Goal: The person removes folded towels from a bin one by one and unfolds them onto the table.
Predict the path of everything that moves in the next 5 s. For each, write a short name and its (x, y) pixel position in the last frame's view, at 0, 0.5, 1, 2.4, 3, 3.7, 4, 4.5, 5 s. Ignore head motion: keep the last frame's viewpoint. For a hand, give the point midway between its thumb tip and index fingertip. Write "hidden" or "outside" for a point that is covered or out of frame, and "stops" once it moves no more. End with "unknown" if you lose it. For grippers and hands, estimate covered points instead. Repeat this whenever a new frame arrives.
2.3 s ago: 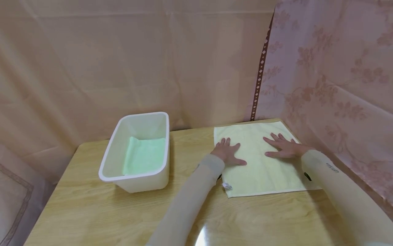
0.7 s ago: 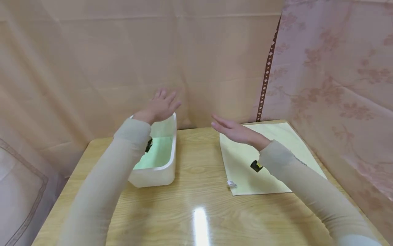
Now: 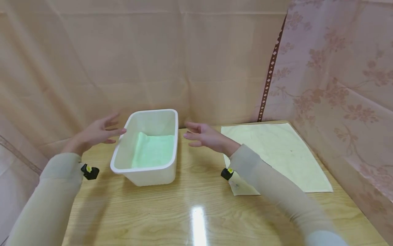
white plastic bin: (148, 148) (148, 147) (148, 147) (107, 149) (101, 150) stops
mint green towel: (153, 150) (153, 150) (153, 150) (153, 150) (153, 150) (153, 150) (153, 150) (153, 150) (133, 155)
left hand: (125, 121) (120, 139) (123, 142) (78, 147) (74, 147) (91, 115) (115, 123) (128, 136) unknown
right hand: (186, 129) (175, 134) (174, 138) (132, 143) (126, 145) (121, 148) (121, 147) (121, 150) (120, 151)

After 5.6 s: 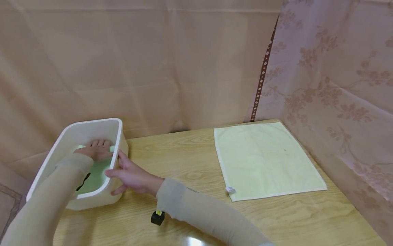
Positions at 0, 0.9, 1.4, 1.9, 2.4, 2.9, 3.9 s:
white plastic bin: (83, 165) (84, 168) (86, 168) (91, 167) (92, 169) (90, 170) (86, 170)
mint green towel: (95, 172) (95, 167) (95, 166) (95, 164) (94, 161) (90, 156) (109, 112)
left hand: (115, 148) (115, 144) (114, 139) (110, 138) (107, 136) (101, 130) (103, 91)
right hand: (106, 161) (108, 158) (113, 153) (112, 154) (111, 154) (109, 153) (134, 116)

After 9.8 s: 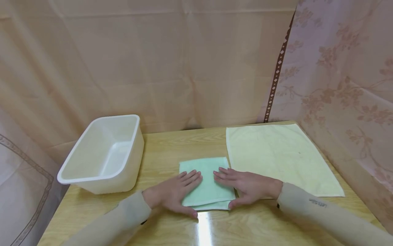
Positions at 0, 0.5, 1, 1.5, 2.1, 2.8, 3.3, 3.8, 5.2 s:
mint green towel: (207, 183) (207, 183) (206, 182) (206, 181) (205, 181) (205, 181) (206, 181) (208, 184) (208, 169)
right hand: (222, 192) (222, 195) (219, 191) (218, 189) (218, 184) (221, 172) (223, 173) (226, 175) (219, 125)

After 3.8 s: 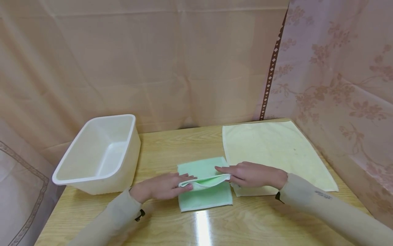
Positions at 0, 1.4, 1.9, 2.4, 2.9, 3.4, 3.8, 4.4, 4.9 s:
mint green towel: (204, 182) (204, 167) (201, 166) (202, 162) stops
left hand: (195, 180) (191, 126) (188, 130) (186, 127) (184, 122) (190, 130) (210, 153) (225, 195) (223, 191)
right hand: (222, 173) (214, 124) (211, 124) (211, 121) (213, 122) (215, 126) (215, 132) stops

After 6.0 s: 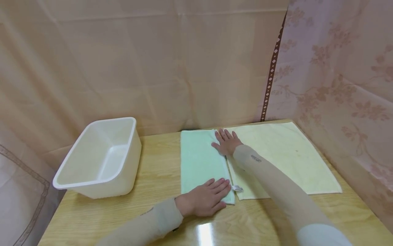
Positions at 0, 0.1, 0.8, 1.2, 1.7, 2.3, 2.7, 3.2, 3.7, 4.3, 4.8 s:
mint green towel: (204, 166) (204, 166) (204, 165) (204, 165) (204, 164) (204, 164) (203, 163) (204, 162) (200, 164) (192, 169) (182, 170)
left hand: (229, 195) (229, 195) (225, 191) (222, 195) (228, 191) (232, 188) (229, 187) (218, 180) (200, 181) (164, 186) (148, 190)

